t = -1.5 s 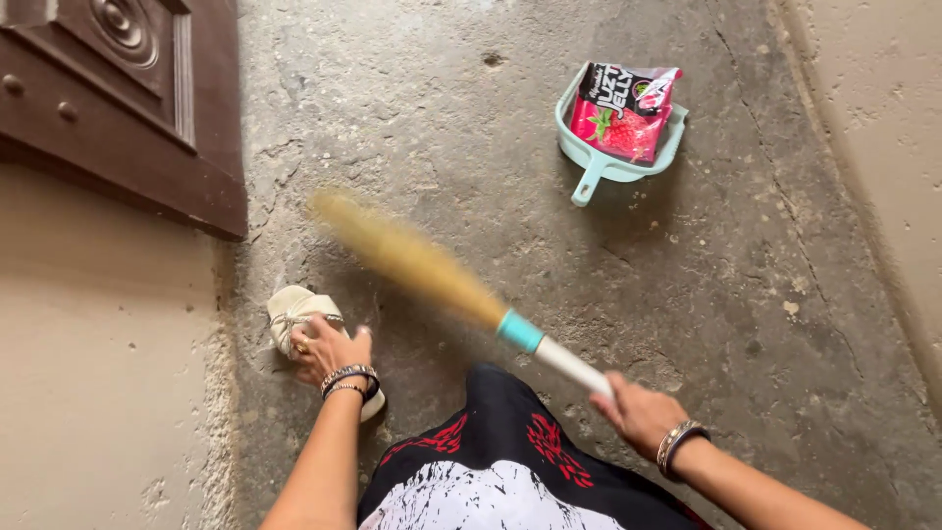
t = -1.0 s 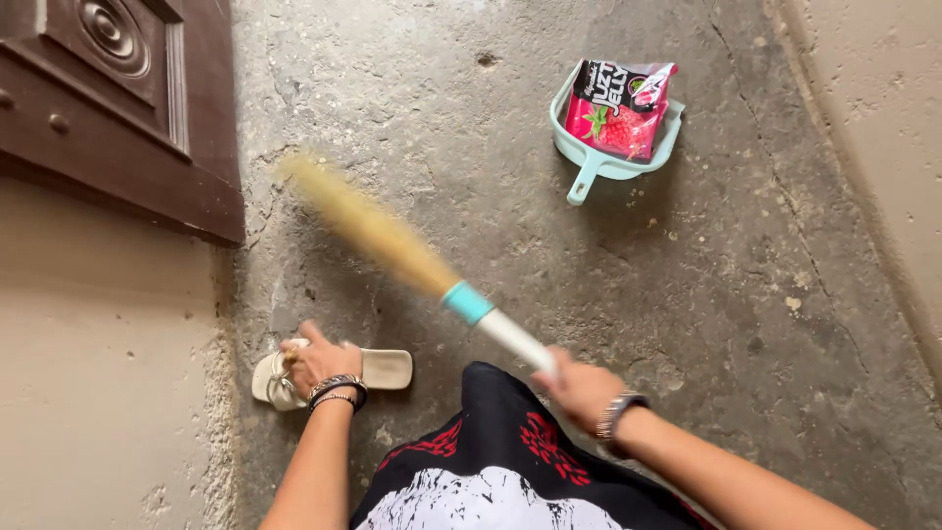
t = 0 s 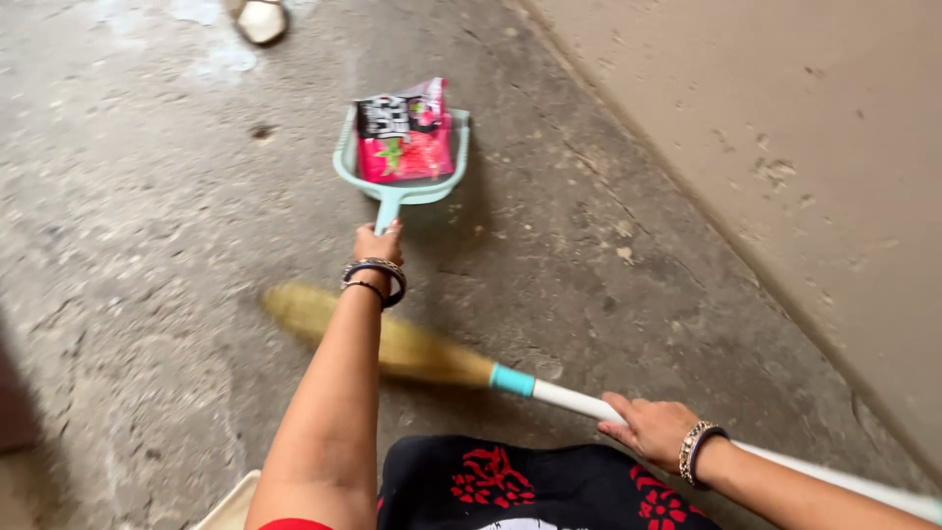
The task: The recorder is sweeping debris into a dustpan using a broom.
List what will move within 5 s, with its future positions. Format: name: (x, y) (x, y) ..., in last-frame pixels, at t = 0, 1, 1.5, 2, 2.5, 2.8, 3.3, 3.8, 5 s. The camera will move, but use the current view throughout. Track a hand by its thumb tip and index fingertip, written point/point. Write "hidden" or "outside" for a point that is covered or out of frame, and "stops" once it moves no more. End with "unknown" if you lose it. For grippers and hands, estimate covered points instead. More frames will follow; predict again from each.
grass broom with white and teal handle: (512, 381) (574, 337) (568, 276) (507, 228) (538, 204) (617, 265) (539, 148) (577, 176) (531, 179)
light blue plastic dustpan: (400, 159) (312, 174) (351, 144) (311, 8) outside (305, 124) (304, 136) (303, 141) (314, 145)
pink and black jelly candy packet: (402, 135) (310, 136) (356, 113) outside outside (322, 105) (323, 125) (323, 131) (276, 164)
left hand: (393, 222)/(374, 228) (280, 270)/(297, 276) (338, 238)/(345, 242) (306, 115)/(318, 116) (249, 106)/(257, 109) (238, 177)/(253, 180) (232, 176)/(242, 187) (259, 171)/(241, 170) (258, 177)/(237, 178)
right hand: (609, 414)/(613, 386) (663, 410)/(660, 382) (645, 353)/(648, 327) (570, 303)/(583, 277) (598, 275)/(608, 250) (640, 344)/(663, 329) (589, 218)/(607, 195) (610, 252)/(634, 231) (584, 240)/(596, 211)

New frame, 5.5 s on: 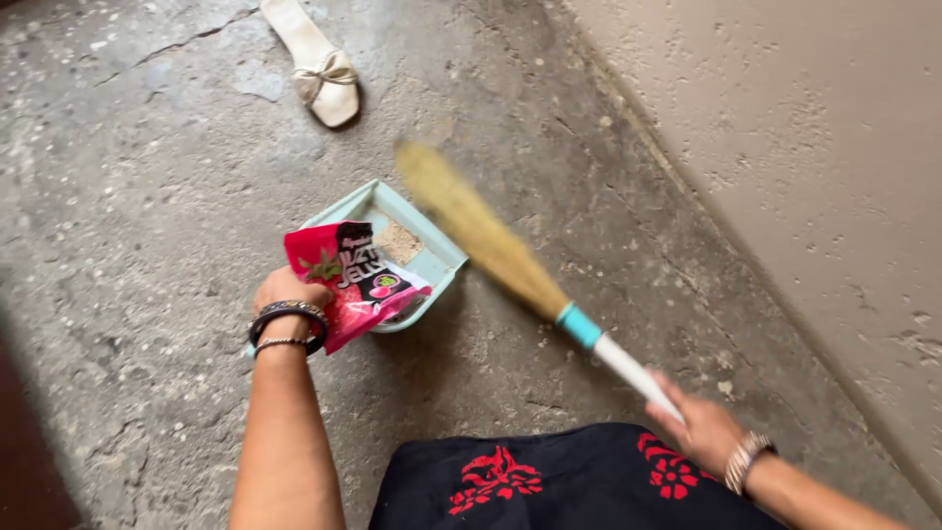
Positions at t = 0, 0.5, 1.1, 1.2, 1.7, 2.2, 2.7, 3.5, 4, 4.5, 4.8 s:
grass broom with white and teal handle: (580, 327) (628, 292) (640, 356) (589, 384) (651, 312) (648, 284) (652, 240) (610, 205) (504, 189) (379, 209) (337, 159)
light blue plastic dustpan: (383, 258) (380, 261) (374, 314) (376, 314) (429, 265) (449, 219) (425, 214) stops
pink and black jelly candy packet: (353, 280) (351, 284) (334, 343) (337, 342) (396, 302) (421, 244) (409, 218) stops
cream sandal with bow: (312, 60) (312, 60) (312, 60) (312, 60) (312, 60) (312, 60) (312, 60) (319, 88) (209, 204) (264, 429) (272, 438)
left hand: (325, 294)/(310, 279) (321, 295)/(309, 281) (306, 358)/(285, 348) (307, 359)/(288, 351) (373, 319)/(365, 315) (405, 264)/(386, 262) (346, 158)/(318, 143) (336, 104)/(331, 103) (244, 222)/(219, 208) (310, 385)/(264, 405) (302, 408)/(297, 418)
right hand: (659, 407)/(659, 362) (685, 387)/(698, 349) (703, 444)/(697, 415) (678, 468)/(665, 432) (703, 404)/(707, 367) (710, 372)/(713, 337) (714, 334)/(726, 302) (685, 289)/(693, 245) (613, 235)/(602, 194) (501, 189)/(474, 162) (467, 133)/(428, 117)

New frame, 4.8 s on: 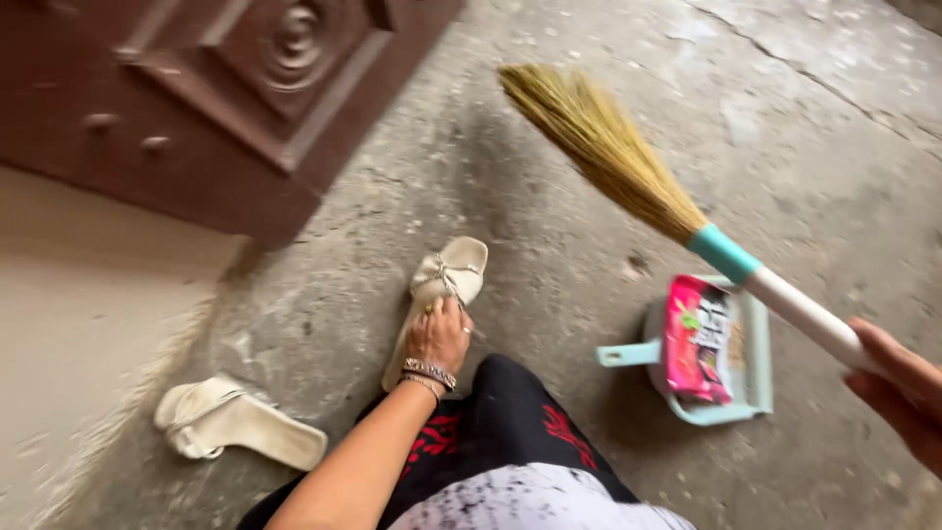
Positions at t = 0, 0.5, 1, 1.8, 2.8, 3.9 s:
grass broom with white and teal handle: (724, 253) (596, 328) (481, 409) (655, 254) (661, 175) (757, 338)
light blue plastic dustpan: (706, 350) (706, 350) (706, 350) (706, 350) (699, 345) (567, 141)
pink and black jelly candy packet: (698, 340) (698, 340) (698, 340) (698, 340) (689, 333) (526, 144)
cream sandal with bow: (437, 309) (368, 348) (177, 520) (192, 442) hidden hidden
left hand: (461, 311)/(450, 309) (398, 370)/(377, 347) (208, 500)/(156, 527) (292, 422)/(241, 412) (628, 363)/(624, 343) (464, 247)/(455, 213)
right hand: (842, 383)/(839, 338) (763, 403)/(740, 350) (637, 427)/(611, 379) (754, 378)/(758, 332) (693, 292)/(706, 262) (751, 462)/(778, 443)

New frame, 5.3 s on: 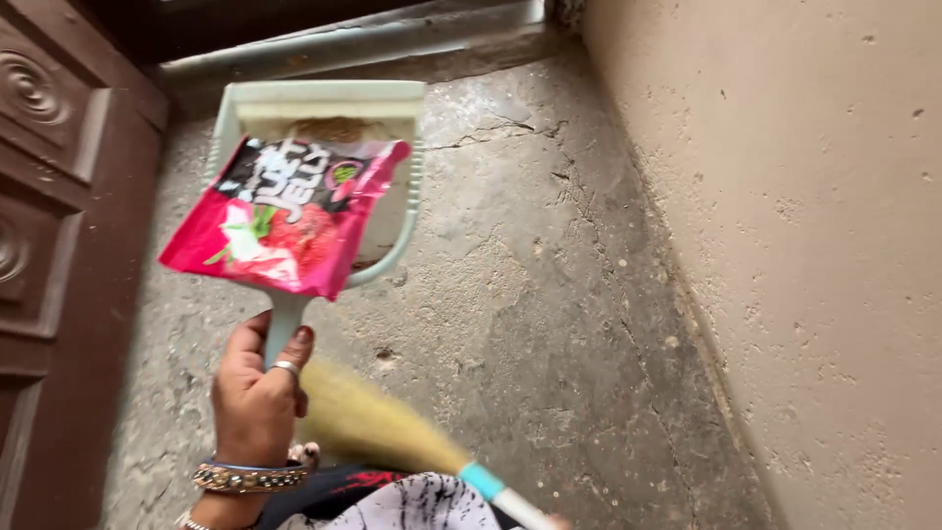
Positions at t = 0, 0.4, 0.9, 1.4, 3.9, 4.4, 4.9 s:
grass broom with white and teal handle: hidden (495, 302) (371, 228) (391, 252) (422, 158) (427, 235) (440, 250)
light blue plastic dustpan: (313, 191) (284, 109) (268, 111) (251, 100) hidden hidden (284, 164)
pink and black jelly candy packet: (287, 215) (263, 134) (256, 131) (240, 122) hidden hidden (260, 181)
left hand: (303, 332)/(292, 321) (284, 242)/(276, 232) (255, 218)/(255, 208) (247, 209)/(248, 201) unknown

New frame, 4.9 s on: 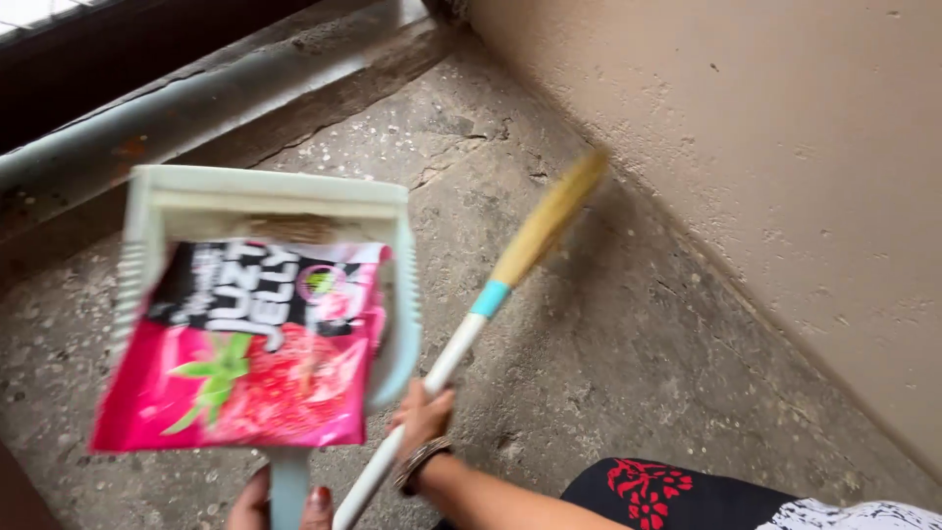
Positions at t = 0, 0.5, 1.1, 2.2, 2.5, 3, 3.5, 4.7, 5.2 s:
grass broom with white and teal handle: (490, 299) (492, 320) (497, 236) (475, 361) (655, 303) (757, 346) (726, 368) (795, 519) (779, 506)
light blue plastic dustpan: (269, 302) (329, 300) (344, 277) (459, 241) (520, 271) (520, 360) (511, 357) (493, 358) (475, 369)
pink and black jelly candy packet: (246, 343) (305, 338) (318, 314) (437, 283) (499, 299) (503, 363) (507, 354) (465, 369) (450, 394)
left hand: (329, 482)/(299, 457) (354, 485)/(316, 458) (371, 460)/(327, 436) (482, 439)/(433, 413) (518, 443)/(474, 412) (479, 437)/(456, 411) (469, 430)/(443, 406) (457, 383)/(420, 392) (438, 428)/(423, 441)
right hand: (413, 386)/(419, 389) (423, 408)/(429, 409) (488, 316)/(493, 323) (552, 403)/(546, 375) (706, 383)/(707, 360) (816, 437)/(816, 403) (791, 458)/(789, 437) outside unknown

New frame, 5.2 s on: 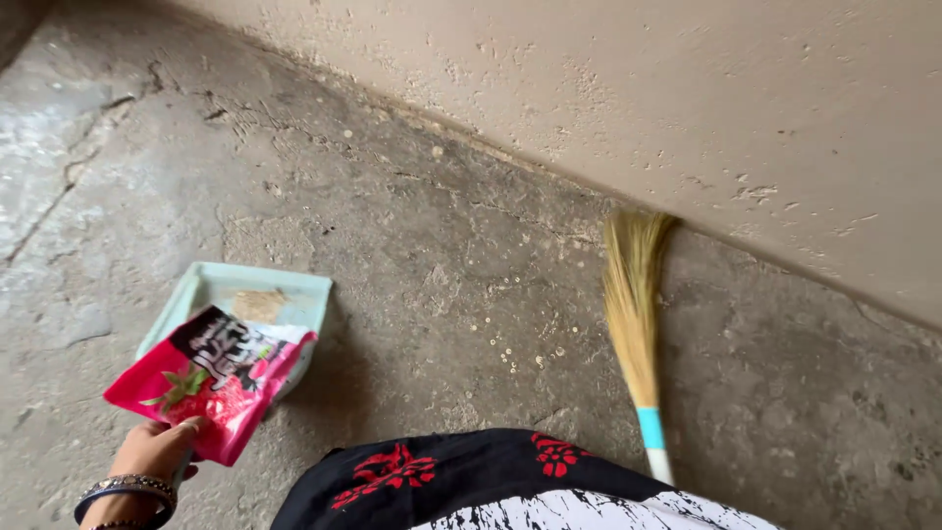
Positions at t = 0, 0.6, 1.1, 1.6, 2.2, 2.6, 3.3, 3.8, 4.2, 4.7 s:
grass broom with white and teal handle: (594, 325) (573, 320) (543, 203) (536, 269) (502, 315) (504, 310) (524, 294) (441, 352) (439, 302) (456, 280)
light blue plastic dustpan: (235, 342) (265, 341) (266, 336) (272, 324) (258, 329) (254, 337) (104, 274) outside outside outside
pink and black jelly candy packet: (210, 380) (239, 383) (246, 371) (249, 357) (236, 362) (229, 375) (120, 366) outside outside outside
left hand: (200, 419)/(198, 437) (211, 421)/(208, 427) (210, 407)/(204, 416) (202, 394)/(203, 398) (191, 404)/(193, 393) (187, 414)/(189, 402) (121, 426)/(95, 411) (52, 435)/(14, 415) outside outside

